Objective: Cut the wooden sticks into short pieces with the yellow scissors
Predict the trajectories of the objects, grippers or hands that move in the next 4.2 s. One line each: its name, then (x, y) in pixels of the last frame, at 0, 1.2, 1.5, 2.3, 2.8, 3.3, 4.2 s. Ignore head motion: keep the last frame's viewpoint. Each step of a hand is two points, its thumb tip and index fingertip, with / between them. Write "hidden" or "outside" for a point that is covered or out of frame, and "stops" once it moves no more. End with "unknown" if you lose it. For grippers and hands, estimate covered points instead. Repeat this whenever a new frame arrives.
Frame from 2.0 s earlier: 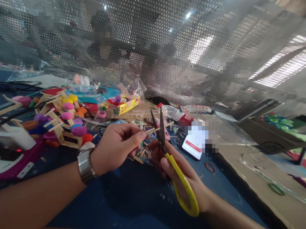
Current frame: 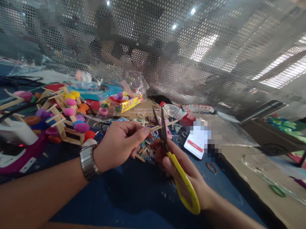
right hand: (162, 156)/(151, 146) (158, 149)/(153, 148) (163, 153)/(153, 143) stops

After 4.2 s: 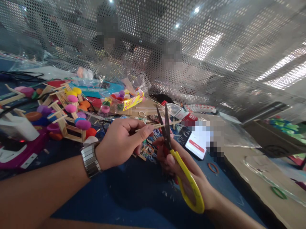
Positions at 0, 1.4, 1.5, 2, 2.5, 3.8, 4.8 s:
thin wooden stick: (156, 127) (156, 127) (156, 126) (156, 127) (156, 126) (154, 126) (160, 120)
left hand: (153, 126)/(147, 142) (153, 127)/(148, 142) (153, 127)/(147, 143) (154, 127)/(147, 142) (154, 128)/(148, 140) (153, 126)/(145, 143) (152, 141)/(153, 129)
right hand: (166, 153)/(155, 140) (166, 152)/(155, 142) (166, 152)/(155, 145) (163, 152)/(155, 149) (164, 154)/(155, 147) (161, 151)/(154, 148) (165, 145)/(159, 142)

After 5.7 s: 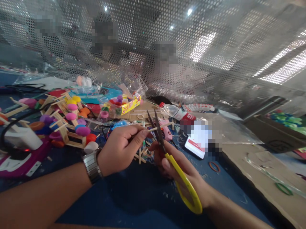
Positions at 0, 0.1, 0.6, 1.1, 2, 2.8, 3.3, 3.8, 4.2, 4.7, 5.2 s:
yellow-handled scissors: (169, 158) (170, 157) (169, 156) (171, 155) (173, 152) (182, 148) (175, 150) (169, 157) stops
left hand: (148, 132)/(147, 143) (147, 131)/(147, 143) (147, 129)/(143, 144) (148, 132)/(140, 147) (149, 128)/(150, 140) (152, 128)/(154, 139) (148, 126)/(150, 136) (152, 127)/(147, 140) (150, 131)/(149, 145) (150, 131)/(150, 146) (151, 132)/(152, 143)
right hand: (161, 158)/(150, 151) (162, 159)/(150, 150) (161, 156)/(150, 149) (160, 152)/(151, 150) (169, 151)/(155, 153) (177, 147)/(163, 147) (168, 150)/(154, 146) (158, 157)/(146, 145) (161, 159)/(147, 142) (159, 158)/(146, 140) (161, 159)/(147, 142)

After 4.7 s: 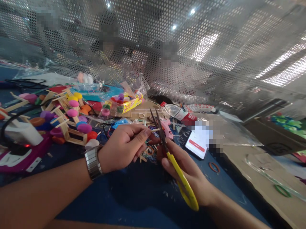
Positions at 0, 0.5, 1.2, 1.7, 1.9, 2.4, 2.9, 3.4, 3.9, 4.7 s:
right hand: (162, 157)/(147, 139) (162, 158)/(149, 141) (161, 157)/(148, 140) (162, 156)/(149, 141) (163, 157)/(149, 141) (162, 156)/(149, 143) (156, 154)/(148, 146) (162, 154)/(149, 143) (161, 158)/(149, 142) (161, 157)/(149, 140)

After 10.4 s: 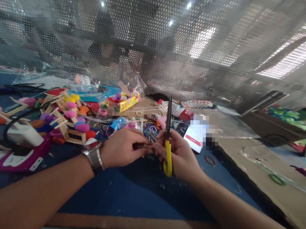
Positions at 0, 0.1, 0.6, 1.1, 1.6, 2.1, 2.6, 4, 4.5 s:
yellow-handled scissors: (168, 140) (170, 139) (168, 134) (172, 132) (169, 133) (168, 133) (168, 134) (164, 137) (166, 136)
left hand: (153, 150)/(153, 149) (153, 151)/(155, 144) (142, 119)/(146, 123) (141, 162)/(139, 142) (141, 155)/(138, 139) (162, 166)/(160, 140) (167, 174)/(160, 148) (158, 165)/(153, 131) (149, 147)/(154, 128)
right hand: (150, 145)/(158, 139) (153, 144)/(159, 137) (152, 143)/(161, 132) (156, 137)/(164, 128) (153, 141)/(161, 128) (153, 144)/(161, 128) (152, 145)/(161, 129) (148, 149)/(154, 136) (153, 145)/(156, 134)

